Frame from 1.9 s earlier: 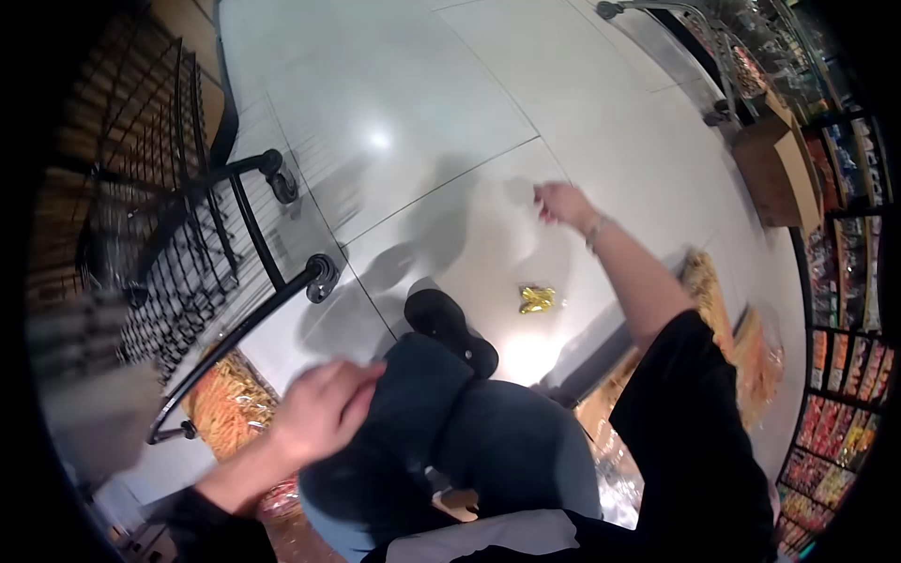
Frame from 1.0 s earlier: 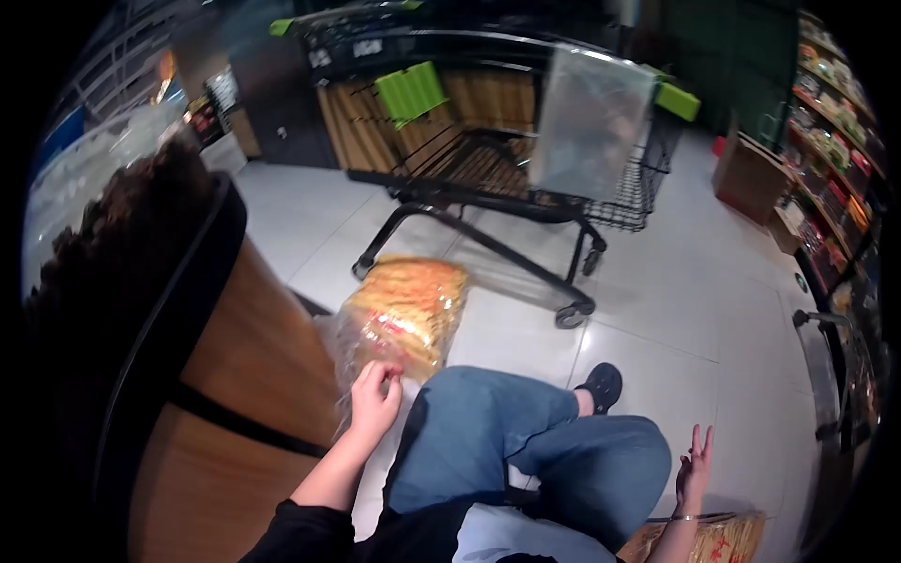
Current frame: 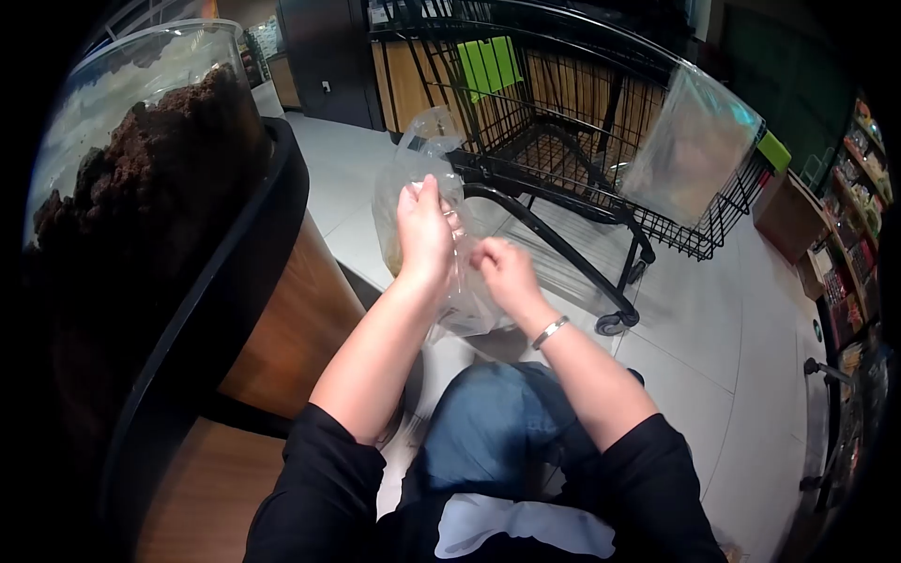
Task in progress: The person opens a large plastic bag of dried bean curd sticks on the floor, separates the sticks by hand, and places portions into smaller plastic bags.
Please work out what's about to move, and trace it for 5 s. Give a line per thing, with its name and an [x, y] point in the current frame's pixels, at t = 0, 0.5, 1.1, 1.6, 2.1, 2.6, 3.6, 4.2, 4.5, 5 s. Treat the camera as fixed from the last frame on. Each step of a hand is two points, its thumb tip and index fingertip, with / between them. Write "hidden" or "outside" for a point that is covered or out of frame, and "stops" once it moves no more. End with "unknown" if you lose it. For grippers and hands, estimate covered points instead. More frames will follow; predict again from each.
large clear bag of dried bean curd sticks: [422, 246] [467, 308] [478, 290] [492, 283] [494, 277] [513, 267] [505, 278] [514, 284] stops
left hand: [428, 172]/[433, 189] [429, 381]/[433, 397] [414, 253]/[424, 283] [398, 79]/[399, 124] outside/[378, 57] outside [429, 311]/[448, 337] [461, 324]/[472, 352] [466, 327]/[457, 320] [499, 345]/[501, 339]
right hand: [479, 255]/[471, 248] [580, 334]/[571, 329] [602, 286]/[592, 281] [652, 172]/[639, 168] [709, 116]/[697, 113] [666, 94]/[653, 91] [549, 361]/[561, 344] [572, 335]/[568, 322] [572, 340]/[566, 325] [536, 359]/[541, 343]

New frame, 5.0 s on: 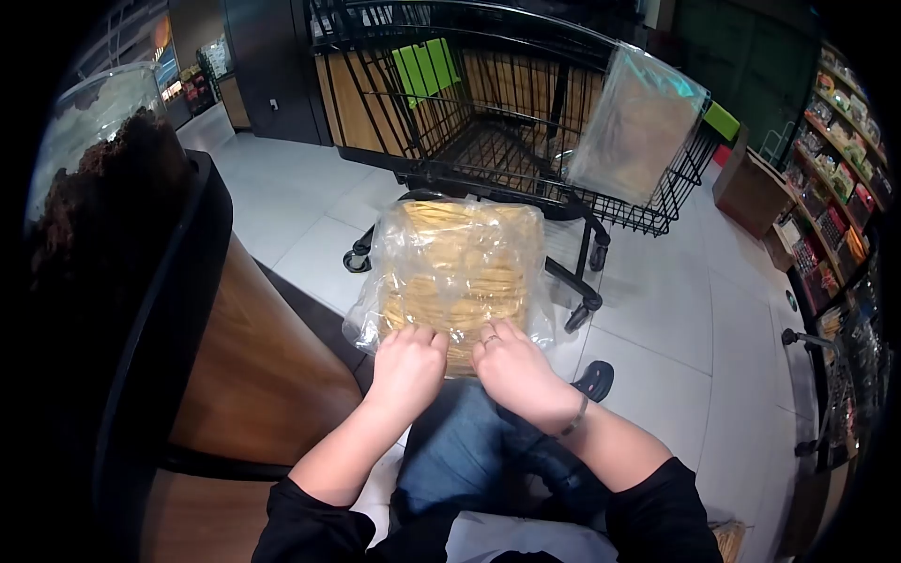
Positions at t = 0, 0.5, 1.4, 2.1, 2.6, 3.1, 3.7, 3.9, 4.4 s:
black shopping cart with green trim: [504, 124] [504, 124] [504, 124] [511, 120] [515, 121] [511, 119] [531, 132] stops
left hand: [435, 352]/[437, 346] [446, 339]/[441, 309] [459, 334]/[451, 306] [473, 331]/[464, 305] [457, 326]/[450, 301] [460, 324]/[456, 298] [502, 356]/[510, 333] [533, 369]/[543, 346] [532, 411]/[536, 392]
right hand: [477, 363]/[481, 346] [481, 381]/[495, 352] [557, 303]/[558, 297] [718, 114]/[716, 101] [720, 114]/[718, 100] [726, 134]/[730, 111] [664, 560]/[665, 559] [672, 517]/[673, 515] [658, 468]/[662, 470]

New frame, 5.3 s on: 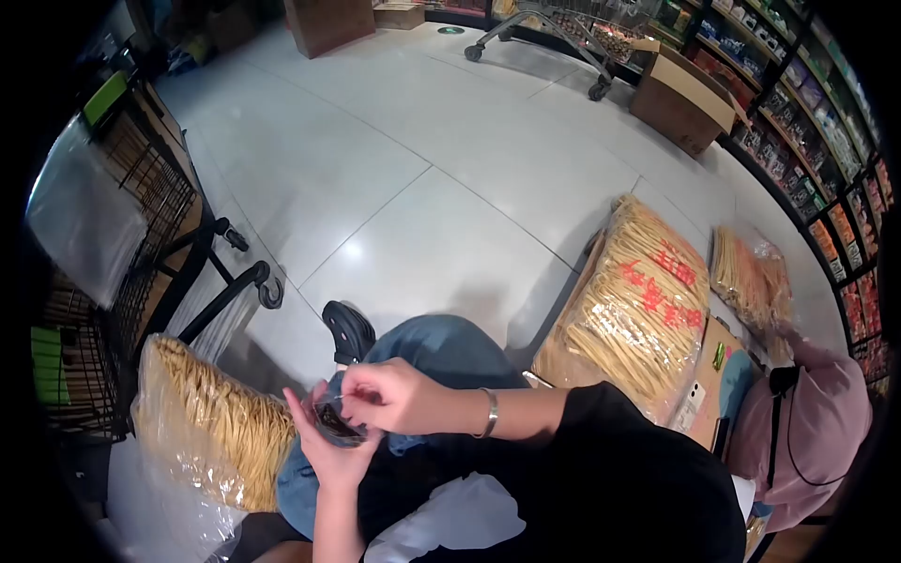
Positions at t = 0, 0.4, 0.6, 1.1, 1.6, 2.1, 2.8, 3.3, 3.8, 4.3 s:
small packet of gold twist ties: [335, 418] [344, 460] [344, 443] [350, 415] [335, 383] [310, 378] [327, 343] [317, 316] [322, 309] [298, 311]
left hand: [374, 423]/[287, 384] [304, 482]/[286, 483] [300, 464]/[281, 465] [294, 449]/[259, 450] [273, 394]/[230, 389] [270, 412]/[224, 411] [277, 383]/[251, 369] [276, 353]/[265, 357] [276, 349]/[270, 346] [258, 330]/[252, 341]
right hand: [350, 399]/[356, 399] [278, 478]/[267, 468] [221, 486]/[198, 488] [252, 456]/[242, 453] [242, 406]/[228, 407] [231, 429]/[222, 417] [260, 410]/[230, 381] [240, 346]/[207, 300] [247, 371]/[203, 311] [224, 353]/[202, 320]

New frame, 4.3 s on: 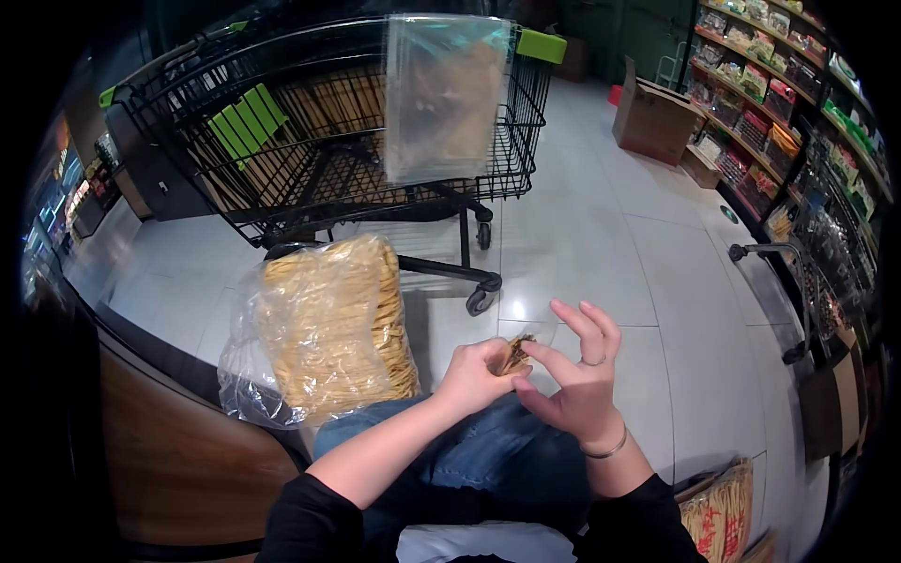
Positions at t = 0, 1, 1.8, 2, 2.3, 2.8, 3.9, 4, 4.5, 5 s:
small packet of gold twist ties: [517, 355] [512, 278] [482, 198] [477, 198] [473, 199] [477, 203] [479, 201] [479, 202] [480, 199] [467, 201]
left hand: [527, 366]/[505, 362] [494, 291]/[495, 277] [469, 197]/[472, 185] [464, 198]/[466, 183] [463, 199]/[467, 185] [468, 197]/[468, 185] [458, 183]/[454, 187] [466, 183]/[457, 185] [470, 178]/[463, 182] [431, 222]/[433, 224]
right hand: [520, 374]/[536, 341] [505, 285]/[500, 262] [482, 196]/[485, 195] [474, 195]/[478, 189] [471, 205]/[471, 196] [474, 195]/[477, 194] [467, 204]/[491, 186] [468, 209]/[484, 193] [469, 204]/[481, 180] [416, 356]/[416, 347]

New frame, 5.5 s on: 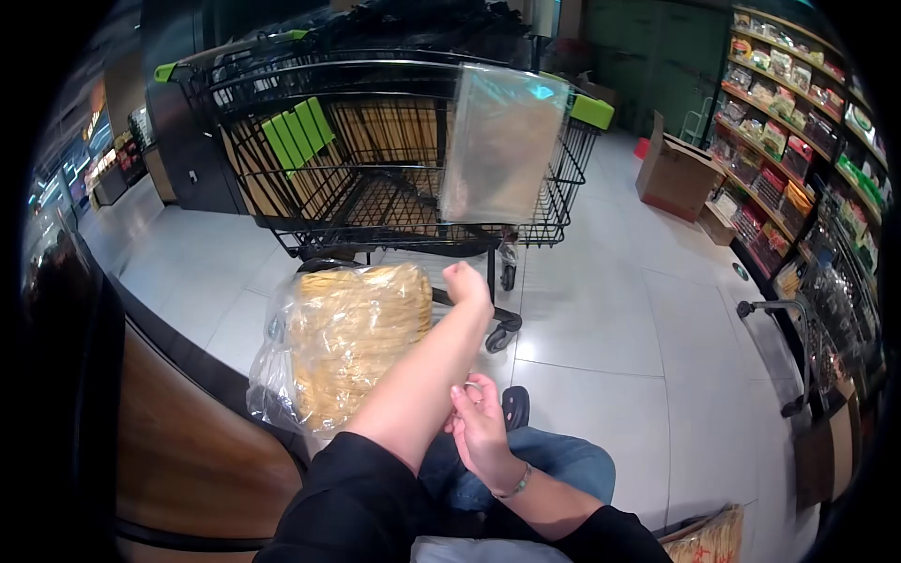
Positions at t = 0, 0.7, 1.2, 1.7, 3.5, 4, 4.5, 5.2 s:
small clear plastic bag: hidden hidden hidden [463, 175] hidden [585, 443] [510, 467] [507, 414]
left hand: [462, 259]/[463, 262] [646, 36]/[641, 23] [518, 30]/[518, 30] [470, 148]/[471, 157] [688, 113]/[707, 107] [544, 516]/[555, 508] [417, 430]/[425, 415] [451, 450]/[491, 432]
right hand: [452, 389]/[460, 374] [634, 430]/[632, 430] [675, 370]/[676, 364] [606, 122]/[600, 112] [598, 148]/[596, 140] [605, 407]/[597, 399] [584, 487]/[575, 483] [554, 402]/[533, 391]

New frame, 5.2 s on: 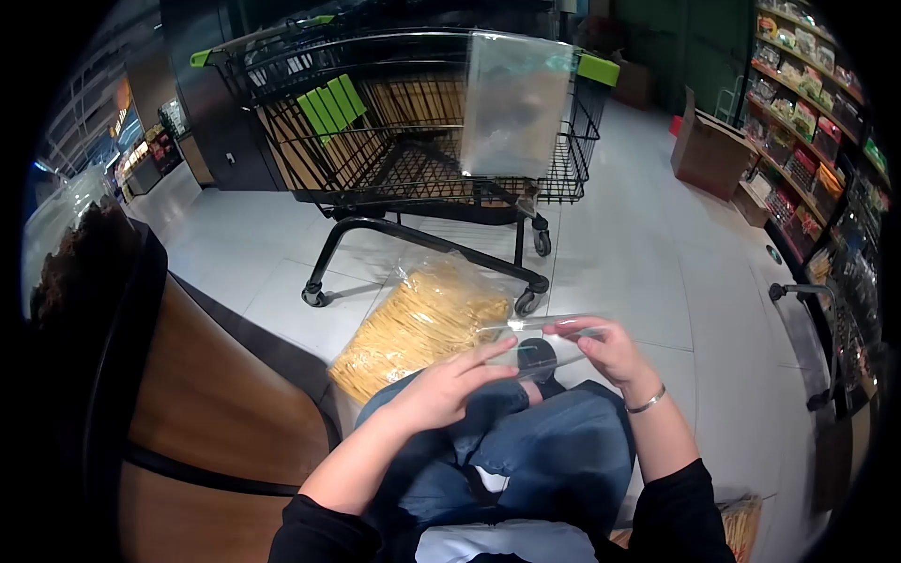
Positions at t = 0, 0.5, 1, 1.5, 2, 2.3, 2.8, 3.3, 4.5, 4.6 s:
large clear bag of dried bean curd sticks: [420, 321] [420, 315] [430, 317] [428, 316] [411, 342] [413, 336] [385, 320] [382, 334] [385, 325] [387, 320]
small clear plastic bag: [532, 348] [532, 329] [541, 323] [603, 315] [679, 333] [706, 326] [636, 301] [563, 380] hidden hidden
left hand: [477, 384]/[516, 362] [444, 293]/[442, 289] [461, 310]/[462, 310] [454, 360]/[458, 357] [515, 510]/[509, 507] [520, 520]/[515, 517] [514, 458]/[507, 456] [528, 497]/[522, 495] [409, 436]/[405, 419] [350, 347]/[336, 328]
right hand: [577, 336]/[558, 327] [584, 318]/[577, 314] [590, 310]/[584, 310] [623, 332]/[616, 328] [692, 362]/[685, 352] [724, 365]/[719, 353] [655, 334]/[648, 325] [606, 361]/[599, 373] [452, 277]/[462, 276] [452, 278]/[463, 276]

